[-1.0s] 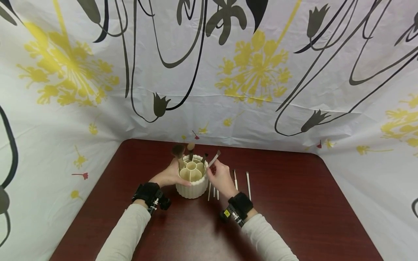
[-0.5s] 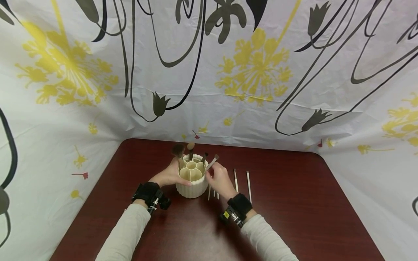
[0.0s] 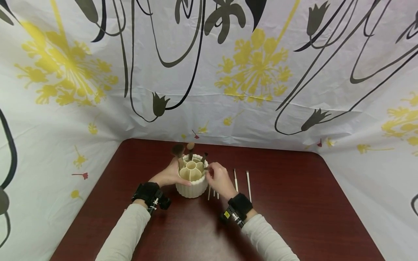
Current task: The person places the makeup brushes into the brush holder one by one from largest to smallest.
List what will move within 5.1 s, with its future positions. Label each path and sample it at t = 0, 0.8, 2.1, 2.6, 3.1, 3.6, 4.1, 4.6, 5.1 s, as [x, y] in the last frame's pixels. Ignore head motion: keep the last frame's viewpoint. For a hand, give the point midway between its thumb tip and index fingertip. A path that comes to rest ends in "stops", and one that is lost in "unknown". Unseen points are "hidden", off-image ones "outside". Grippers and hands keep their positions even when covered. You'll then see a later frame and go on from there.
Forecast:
white makeup brush with white tip: [214, 191] [214, 191] [214, 191] [211, 173] [213, 172] [214, 169] [214, 163] [218, 158] [218, 155]
right hand: [209, 171] [218, 176] [216, 188] [216, 187] [218, 186] [220, 184] [217, 178] [216, 168] [214, 164]

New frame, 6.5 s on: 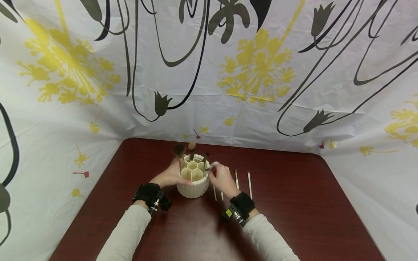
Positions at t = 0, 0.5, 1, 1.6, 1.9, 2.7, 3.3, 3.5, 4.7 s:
white makeup brush with small brown tip: [237, 181] [237, 181] [237, 181] [237, 181] [237, 181] [241, 184] [238, 184] [237, 184] [227, 174]
right hand: [212, 171] [214, 172] [223, 177] [232, 186] [238, 188] [240, 190] [240, 192] [240, 193] [231, 184]

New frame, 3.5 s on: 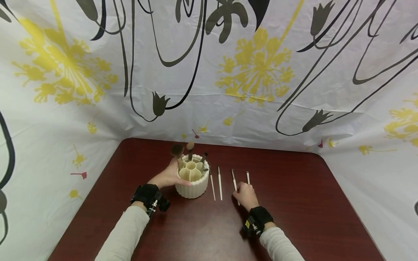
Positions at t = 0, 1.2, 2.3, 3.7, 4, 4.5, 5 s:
white makeup brush with small brown tip: [235, 186] [225, 175] [215, 158] [213, 166] [206, 169] [205, 170] hidden
right hand: [239, 193] [229, 184] [216, 166] [211, 168] [212, 169] [218, 173] [222, 182]

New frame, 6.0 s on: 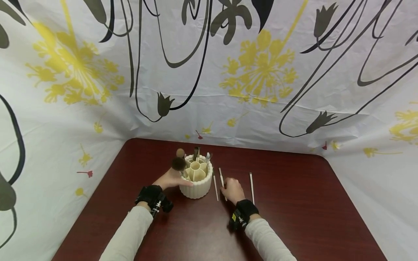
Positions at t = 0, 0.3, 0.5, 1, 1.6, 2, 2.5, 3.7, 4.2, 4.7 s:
white makeup brush with narrow dark tip: [223, 183] [223, 182] [223, 182] [223, 182] [223, 182] [223, 181] [222, 176] [222, 171] [219, 167] [215, 163]
right hand: [225, 189] [226, 189] [226, 189] [228, 187] [229, 187] [227, 187] [226, 182] [225, 177] [222, 172] [219, 167]

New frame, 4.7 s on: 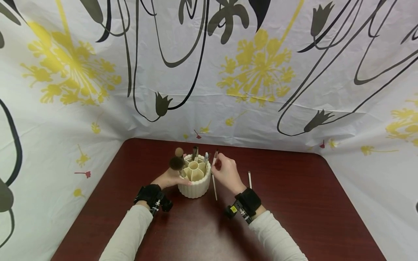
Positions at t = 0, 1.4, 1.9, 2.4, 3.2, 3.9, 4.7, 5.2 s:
right hand: [217, 167] [212, 168] [212, 169] [214, 169] [219, 173] [218, 180] [217, 187] [217, 187]

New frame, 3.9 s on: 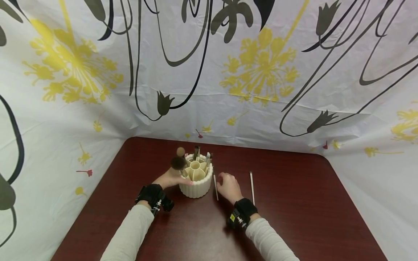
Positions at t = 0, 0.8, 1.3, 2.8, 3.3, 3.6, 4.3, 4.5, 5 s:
thin white brush with black spoolie tip: [216, 184] [215, 183] [215, 183] [221, 172] [221, 170] [221, 168] [220, 162] stops
right hand: [220, 180] [219, 187] [219, 187] [225, 181] [224, 178] [223, 175] [221, 168] stops

